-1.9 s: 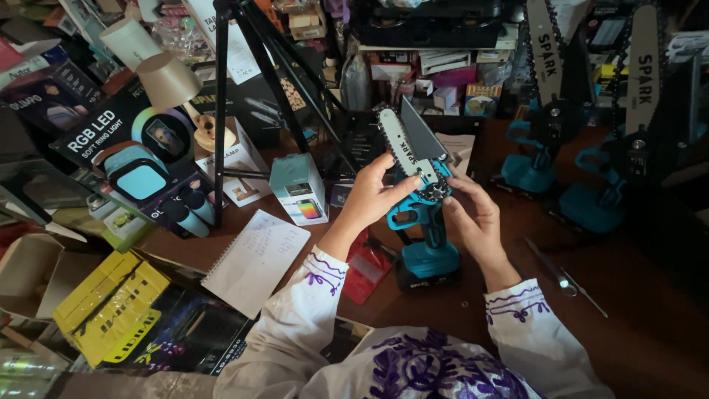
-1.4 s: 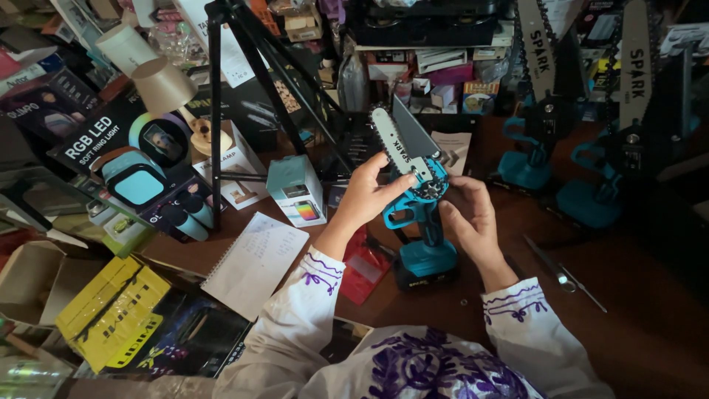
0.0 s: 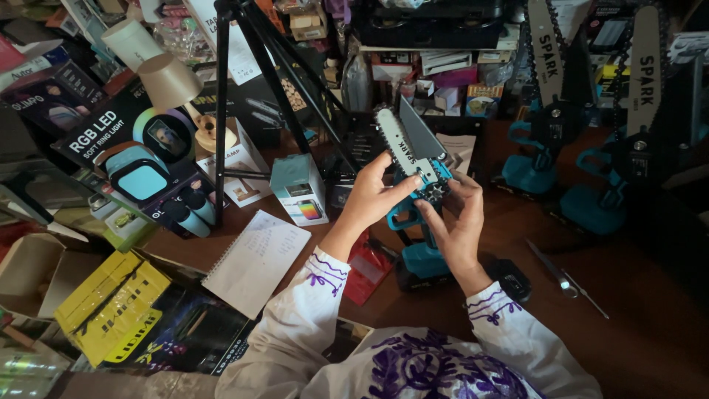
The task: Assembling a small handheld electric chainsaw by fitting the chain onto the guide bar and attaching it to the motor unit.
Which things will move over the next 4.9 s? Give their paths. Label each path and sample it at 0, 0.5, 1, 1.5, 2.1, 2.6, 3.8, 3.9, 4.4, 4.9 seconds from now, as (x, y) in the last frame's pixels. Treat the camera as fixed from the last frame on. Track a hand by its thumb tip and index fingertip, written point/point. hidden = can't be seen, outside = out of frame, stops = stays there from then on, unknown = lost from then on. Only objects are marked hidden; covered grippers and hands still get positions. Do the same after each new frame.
right hand: (414, 203)/(448, 184) (418, 202)/(451, 184) (419, 203)/(454, 172) (423, 202)/(452, 175) (424, 204)/(451, 183) (426, 209)/(450, 198) (431, 193)/(439, 171) (430, 192)/(438, 170) (435, 194)/(440, 170) (438, 198)/(441, 171)

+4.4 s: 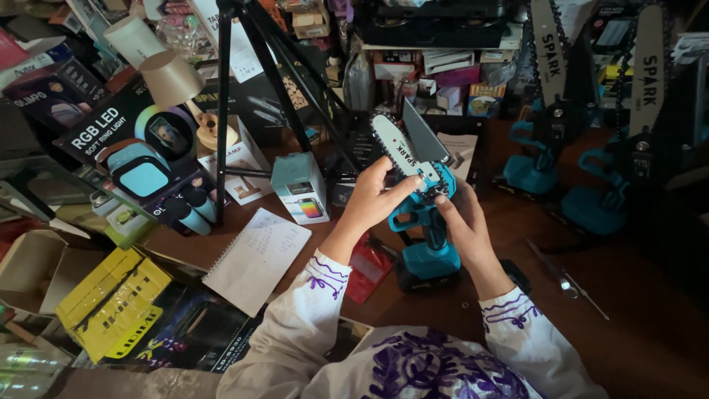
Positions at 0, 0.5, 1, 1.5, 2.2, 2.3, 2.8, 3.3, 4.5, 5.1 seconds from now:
black plastic sprocket cover: (514, 278) (514, 278) (514, 278) (514, 278) (514, 278) (514, 278) (511, 277) (526, 269) (435, 198) (434, 198)
left hand: (418, 179)/(411, 163) (417, 179)/(411, 161) (417, 179)/(412, 161) (411, 182)/(409, 168) (417, 178)/(414, 173) (417, 178)/(417, 169) (418, 179)/(398, 188) (420, 186)/(419, 169) (426, 181)/(418, 174) (420, 179)/(415, 181)
right hand: (436, 193)/(442, 170) (439, 197)/(443, 170) (442, 198)/(444, 172) (443, 193)/(444, 173) (571, 211)/(588, 186) (612, 231)/(621, 214) (517, 301)/(533, 278) (520, 290)/(543, 252) (421, 215)/(459, 184) (426, 213)/(458, 181)

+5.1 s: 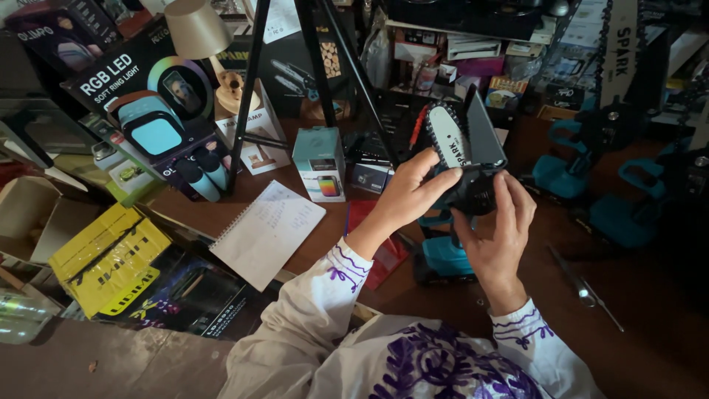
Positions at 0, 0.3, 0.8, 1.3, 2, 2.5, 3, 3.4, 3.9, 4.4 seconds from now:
black plastic sprocket cover: (474, 192) (472, 190) (470, 190) (481, 191) (477, 192) (473, 194) (472, 196) (473, 196) (483, 200) (487, 199)
left hand: (462, 169)/(453, 170) (463, 164)/(455, 167) (458, 173)/(457, 158) (454, 179)/(459, 174) (456, 182)/(457, 179) (456, 180)/(455, 170) (458, 179)/(459, 165) (458, 180)/(459, 166) (459, 185)/(460, 171) (461, 188)/(462, 176)
right hand: (457, 206)/(501, 176) (457, 208)/(496, 175) (453, 209)/(488, 175) (465, 216)/(478, 196) (454, 209)/(480, 194) (459, 215)/(481, 195) (450, 216)/(498, 192) (454, 217)/(494, 195) (465, 211)/(517, 162) (471, 213)/(504, 167)

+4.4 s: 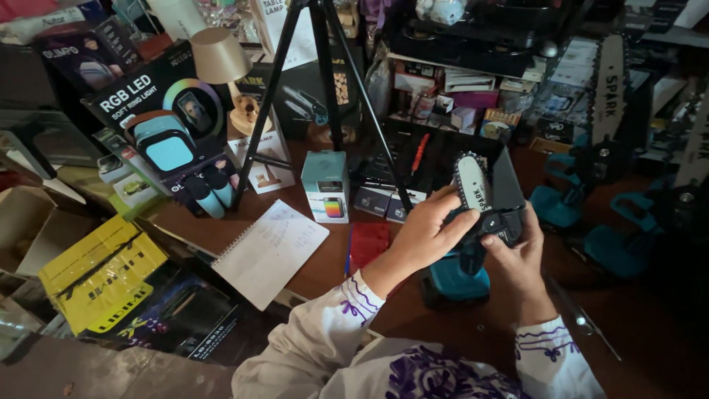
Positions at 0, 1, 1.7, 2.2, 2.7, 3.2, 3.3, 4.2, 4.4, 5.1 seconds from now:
black plastic sprocket cover: (500, 226) (493, 229) (493, 227) (494, 230) (495, 229) (494, 229) (494, 228) (488, 225) (488, 221) (482, 220)
left hand: (478, 214)/(478, 203) (481, 214)/(476, 206) (478, 213)/(470, 213) (481, 218)/(473, 213) (490, 234)/(478, 198) (494, 237)/(467, 179) (489, 241)/(465, 184) (481, 239)/(467, 186) (477, 235)/(463, 187) (474, 230)/(466, 199)
right hand: (482, 239)/(514, 196) (473, 246)/(516, 214) (473, 241)/(517, 212) (472, 242)/(515, 213) (473, 239)/(518, 212) (474, 238)/(518, 212) (473, 240)/(524, 216) (466, 242)/(518, 210) (464, 253)/(521, 204) (513, 341)/(508, 328)

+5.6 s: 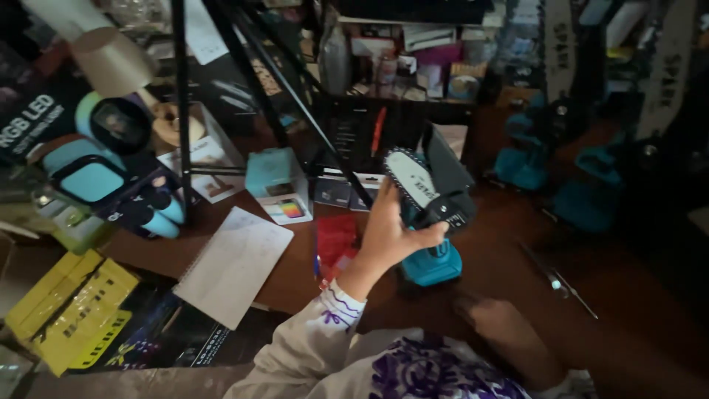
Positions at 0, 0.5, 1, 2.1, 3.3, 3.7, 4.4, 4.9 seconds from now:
black plastic sprocket cover: (450, 212) (452, 212) (448, 207) (452, 200) stops
small metal nut: (454, 281) (450, 250) (446, 211) (445, 207) stops
right hand: (466, 317)/(450, 303) (461, 235)/(460, 217) (443, 211)/(440, 209) (447, 213)/(445, 207) (452, 215)/(451, 200) (455, 215)/(449, 202) (451, 219)/(456, 204) (455, 220)/(457, 209)

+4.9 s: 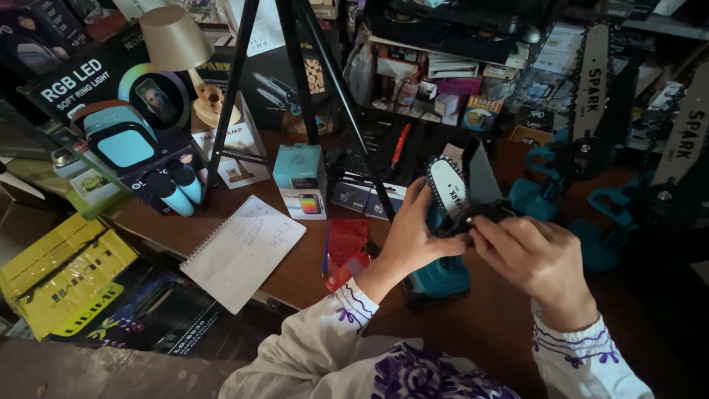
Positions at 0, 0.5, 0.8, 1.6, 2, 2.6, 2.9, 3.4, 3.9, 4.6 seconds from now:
teal mini chainsaw with short bar: (452, 222) (452, 221) (453, 221) (457, 223) (456, 222) (455, 220) (455, 222) (459, 226) (462, 226) (469, 231)
black plastic sprocket cover: (477, 215) (478, 217) (477, 217) (481, 221) (479, 222) (478, 219) (474, 221) (479, 226) (481, 228) (486, 236)
left hand: (464, 242)/(447, 183) (462, 241)/(447, 183) (463, 241)/(448, 183) (468, 248)/(452, 186) (469, 246)/(451, 184) (469, 245)/(450, 183) (466, 248)/(451, 186) (474, 250)/(458, 189) (478, 250)/(459, 186) (479, 253)/(468, 188)
right hand: (475, 235)/(480, 224) (478, 238)/(476, 225) (472, 234)/(476, 225) (480, 235)/(482, 232) (490, 236)/(478, 229) (483, 233)/(476, 228) (488, 234)/(479, 227) (484, 237)/(489, 229) (495, 239)/(482, 232) (491, 240)/(490, 237)

